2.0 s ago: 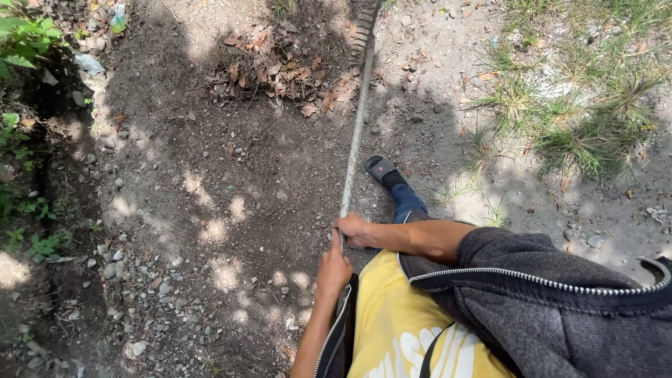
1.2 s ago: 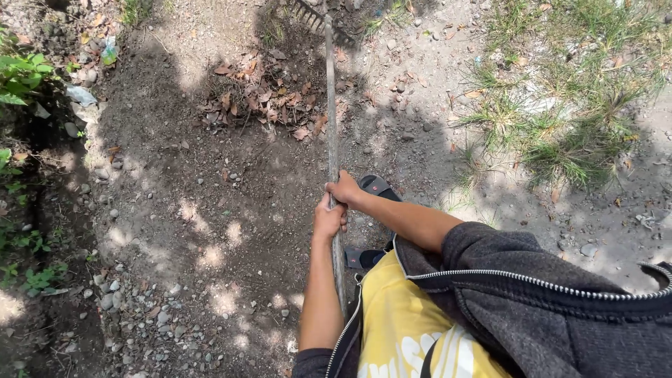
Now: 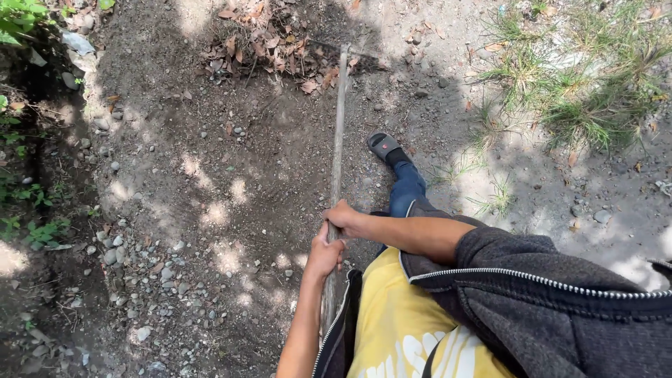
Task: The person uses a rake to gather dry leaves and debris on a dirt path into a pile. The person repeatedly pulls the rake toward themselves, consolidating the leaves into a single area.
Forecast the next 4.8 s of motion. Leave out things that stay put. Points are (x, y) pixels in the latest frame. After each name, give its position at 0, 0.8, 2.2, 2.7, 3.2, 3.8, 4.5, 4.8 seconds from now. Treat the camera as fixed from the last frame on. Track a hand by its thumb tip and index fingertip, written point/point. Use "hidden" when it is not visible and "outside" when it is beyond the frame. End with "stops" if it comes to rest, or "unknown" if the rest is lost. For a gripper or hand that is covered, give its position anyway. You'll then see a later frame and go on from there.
wooden-handled metal rake: (337, 173) (336, 97) (319, 112) (334, 127) (328, 109) (329, 171) (334, 187) (338, 217)
clump of dry brown leaves: (302, 65) (286, 49) (286, 49) (286, 49) (286, 49) (285, 63) (293, 78) (314, 104)
left hand: (343, 242)/(333, 221) (344, 140)/(330, 119) (325, 157)/(319, 138) (341, 184)/(333, 164) (338, 153)/(334, 140) (346, 239)/(343, 223) (348, 241)/(338, 224) (356, 289)/(349, 267)
right hand: (319, 215)/(331, 210) (318, 119)/(327, 123) (307, 138)/(316, 139) (322, 164)/(328, 165) (319, 137)/(320, 143) (326, 216)/(328, 221) (327, 212)/(338, 214) (334, 262)/(342, 260)

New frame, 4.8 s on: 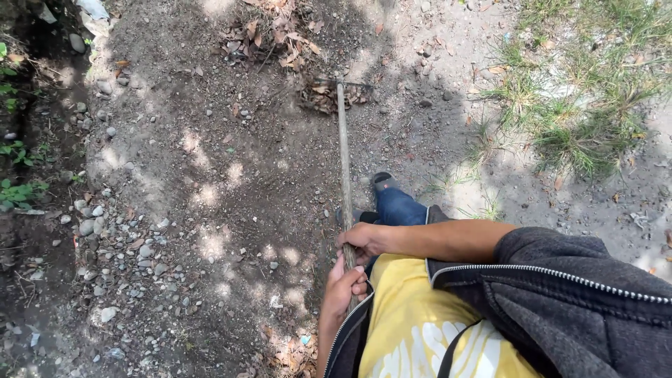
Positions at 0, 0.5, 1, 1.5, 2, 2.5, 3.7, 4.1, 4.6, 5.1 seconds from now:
wooden-handled metal rake: (348, 200) (362, 131) (371, 134) (384, 139) (388, 155) (368, 200) (356, 213) (351, 236) (353, 212) (340, 215)
clump of dry brown leaves: (330, 97) (329, 99) (329, 99) (329, 99) (329, 99) (329, 99) (328, 106) (326, 126) (320, 132) (320, 132)
left hand: (362, 268)/(355, 248) (375, 179)/(368, 165) (382, 203)/(365, 183) (396, 228)/(376, 206) (389, 230)/(382, 201) (375, 291)/(360, 263) (364, 276)/(356, 259) (363, 314)/(359, 296) (365, 275)/(351, 252) (353, 273)/(350, 268)
right hand: (337, 245)/(344, 247) (348, 163)/(353, 162) (351, 186)/(355, 184) (361, 206)/(356, 205) (359, 196)/(360, 198) (350, 255)/(354, 257) (342, 246)/(345, 252) (343, 285)/(344, 289) (341, 246)/(342, 247) (331, 247)/(338, 248)

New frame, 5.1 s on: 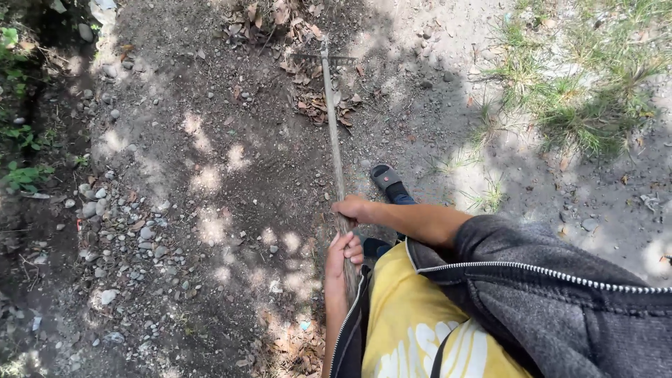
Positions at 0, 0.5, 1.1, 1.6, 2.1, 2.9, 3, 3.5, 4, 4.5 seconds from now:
wooden-handled metal rake: (339, 176) (332, 181) (334, 172) (328, 179) (286, 179) (312, 168) (321, 175) (326, 169) (337, 194) (334, 128)
left hand: (352, 231)/(349, 227) (357, 252)/(355, 239) (358, 232)/(356, 243) (357, 248)/(358, 243) (318, 223)/(316, 235) (342, 215)/(336, 222) (352, 223)/(345, 229) (355, 222)/(350, 223) (365, 259)/(362, 256) (357, 189)/(350, 190)
right hand: (330, 212)/(337, 215) (333, 224)/(332, 230) (333, 222)/(338, 223) (331, 237)/(337, 241) (297, 217)/(300, 225) (316, 204)/(319, 210) (321, 207)/(325, 218) (325, 211)/(328, 214) (337, 246)/(343, 252) (329, 170)/(331, 178)

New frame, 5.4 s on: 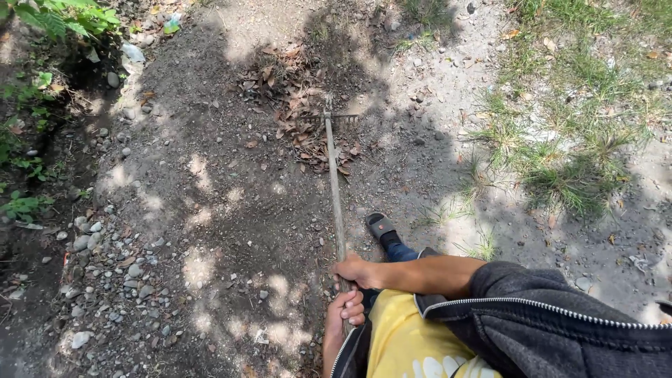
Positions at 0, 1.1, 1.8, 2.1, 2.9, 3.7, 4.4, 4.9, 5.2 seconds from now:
wooden-handled metal rake: (339, 228) (334, 226) (319, 223) (331, 243) (326, 251) (321, 251) (321, 223) (333, 230) (332, 243)
clump of dry brown leaves: (321, 144) (315, 144) (315, 154) (316, 159) (306, 167) (309, 160) stops
left hand: (355, 292)/(351, 292) (355, 294)/(351, 291) (342, 270)/(336, 277) (359, 313)/(355, 315) (349, 289)/(342, 293) (349, 299)/(344, 308) (347, 282)/(339, 284) (353, 277)/(347, 287) (351, 290)/(345, 299)
right hand: (332, 271)/(336, 279) (331, 273)/(333, 271) (316, 256)/(319, 263) (328, 287)/(337, 292) (325, 298)/(334, 299) (324, 299)/(338, 295) (317, 261)/(327, 268) (325, 264)/(340, 268) (329, 286)/(347, 289)

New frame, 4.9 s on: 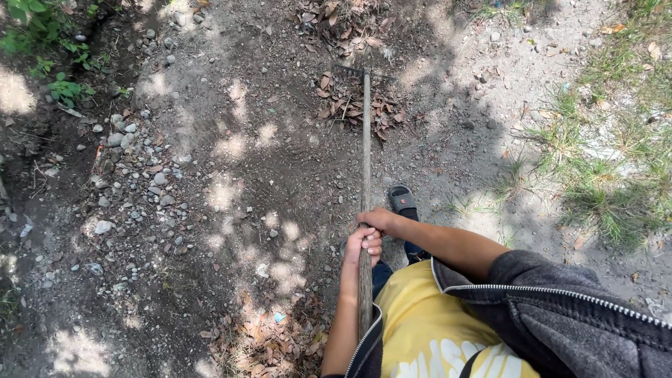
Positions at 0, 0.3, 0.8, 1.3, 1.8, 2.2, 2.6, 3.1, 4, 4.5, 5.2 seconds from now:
wooden-handled metal rake: (366, 189) (363, 202) (357, 228) (356, 190) (352, 225) (353, 210) (349, 216) (342, 215) (347, 218) (341, 222) (381, 193)
clump of dry brown leaves: (362, 108) (363, 108) (356, 136) (358, 130) (353, 131) (354, 131) (354, 131) (354, 131) (354, 131) (354, 128) (366, 124)
left hand: (376, 240)/(368, 247) (372, 251)/(363, 258) (367, 287)/(359, 289) (364, 225)/(358, 229) (362, 286)/(355, 288) (363, 258)/(355, 256) (360, 258)/(354, 261) (355, 260)/(350, 260) (357, 278)/(351, 286) (352, 270)/(346, 278) (378, 254)/(371, 249)
right hand: (350, 220)/(362, 228) (348, 241)/(363, 249) (341, 271)/(358, 282) (338, 221)/(351, 225) (336, 272)/(352, 279) (336, 247)/(350, 249) (331, 253)/(346, 254) (327, 251)/(340, 255) (335, 267)/(346, 272) (330, 262)/(344, 263) (355, 230)/(356, 237)

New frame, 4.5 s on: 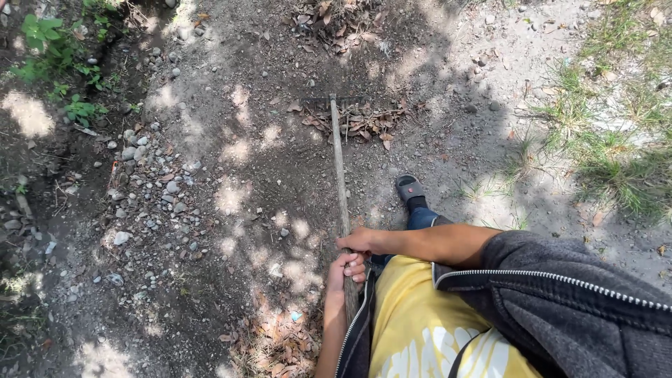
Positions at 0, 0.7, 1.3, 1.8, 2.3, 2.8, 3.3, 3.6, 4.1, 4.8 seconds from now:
wooden-handled metal rake: (343, 208) (379, 175) (386, 174) (386, 175) (352, 220) (365, 217) (382, 233) (397, 238) (337, 239) (307, 219)
clump of dry brown leaves: (352, 121) (362, 115) (362, 115) (362, 115) (354, 127) (355, 131) (383, 142) (383, 141) (340, 135) (320, 133)
left hand: (357, 252)/(351, 261) (380, 234)/(374, 229) (384, 232)/(382, 224) (388, 225)/(386, 219) (353, 279)/(352, 274) (363, 270)/(356, 264) (373, 308)/(371, 299) (384, 304)/(383, 292) (315, 298)/(316, 288) (295, 270)/(293, 266)
right hand: (335, 247)/(350, 250) (356, 212)/(359, 220) (361, 207)/(361, 214) (367, 204)/(364, 211) (334, 257)/(335, 262) (345, 246)/(343, 253) (355, 280)/(352, 288) (367, 267)/(364, 274) (308, 266)/(306, 273) (286, 246)/(287, 251)

